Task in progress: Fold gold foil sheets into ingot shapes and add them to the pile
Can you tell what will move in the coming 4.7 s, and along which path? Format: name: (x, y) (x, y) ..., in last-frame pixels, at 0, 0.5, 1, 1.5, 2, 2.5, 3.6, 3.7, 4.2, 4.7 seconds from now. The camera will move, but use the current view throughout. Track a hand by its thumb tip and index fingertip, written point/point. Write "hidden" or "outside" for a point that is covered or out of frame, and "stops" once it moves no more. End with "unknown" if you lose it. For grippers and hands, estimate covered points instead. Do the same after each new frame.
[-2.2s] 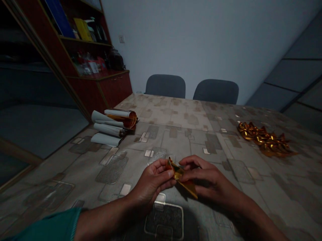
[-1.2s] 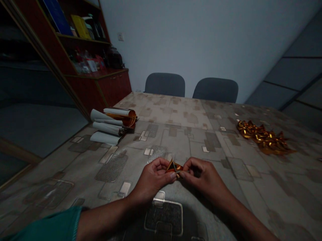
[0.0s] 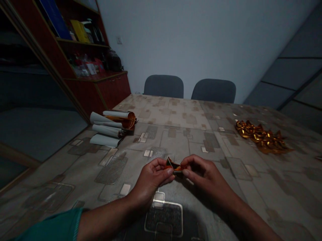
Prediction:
folded gold foil sheet: (175, 166) (173, 167) (175, 168) (175, 168) (175, 167) (176, 168) (179, 170) (178, 171) (178, 172) (178, 174)
left hand: (177, 169)/(168, 168) (178, 172)/(169, 170) (177, 172)/(168, 170) (179, 173)/(170, 170) (178, 173)/(171, 170) (174, 171)/(167, 169) (175, 173)/(167, 170) (176, 174)/(167, 170) (177, 175)/(168, 172) (179, 180)/(172, 175)
right hand: (182, 171)/(180, 172) (179, 173)/(182, 178) (183, 175)/(184, 178) (182, 176)/(182, 181) (182, 175)/(179, 178) (180, 178)/(180, 168) (184, 179)/(184, 172) (185, 178)/(186, 175) (183, 176)/(186, 180) (179, 177)/(181, 181)

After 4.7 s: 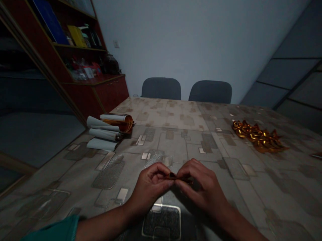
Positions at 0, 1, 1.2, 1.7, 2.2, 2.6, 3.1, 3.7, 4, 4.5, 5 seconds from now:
folded gold foil sheet: (175, 177) (175, 170) (175, 169) (176, 175) (177, 187) (175, 189) (174, 185) (174, 186) (174, 185) (176, 194) (177, 189)
left hand: (176, 182)/(169, 178) (174, 173)/(167, 171) (174, 172)/(172, 171) (175, 175)/(172, 176) (174, 183)/(169, 182) (174, 184)/(166, 181) (176, 180)/(170, 177) (175, 179)/(170, 176) (176, 181)/(170, 179) (177, 191)/(172, 185) (175, 187)/(175, 186)
right hand: (176, 180)/(178, 184) (182, 174)/(181, 176) (183, 174)/(181, 176) (179, 180)/(180, 184) (175, 178)/(175, 189) (176, 188)/(174, 190) (174, 185)/(175, 184) (175, 185)/(176, 181) (176, 186)/(175, 182) (180, 196)/(178, 193) (181, 186)/(177, 191)

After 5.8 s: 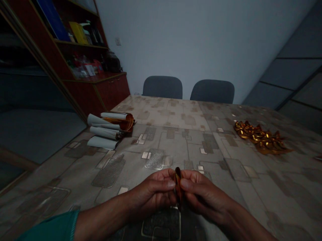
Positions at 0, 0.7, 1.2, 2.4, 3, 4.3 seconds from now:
folded gold foil sheet: (178, 187) (178, 188) (177, 187) (177, 188) (175, 184) (176, 179)
left hand: (176, 184)/(180, 182) (178, 187)/(187, 189) (177, 186)/(184, 188) (180, 179)/(184, 192) (178, 176)/(184, 188) (174, 172)/(177, 168)
right hand: (180, 182)/(176, 190) (179, 183)/(178, 191) (178, 181)/(178, 190) (174, 179)/(177, 196) (178, 174)/(180, 186) (179, 173)/(173, 180)

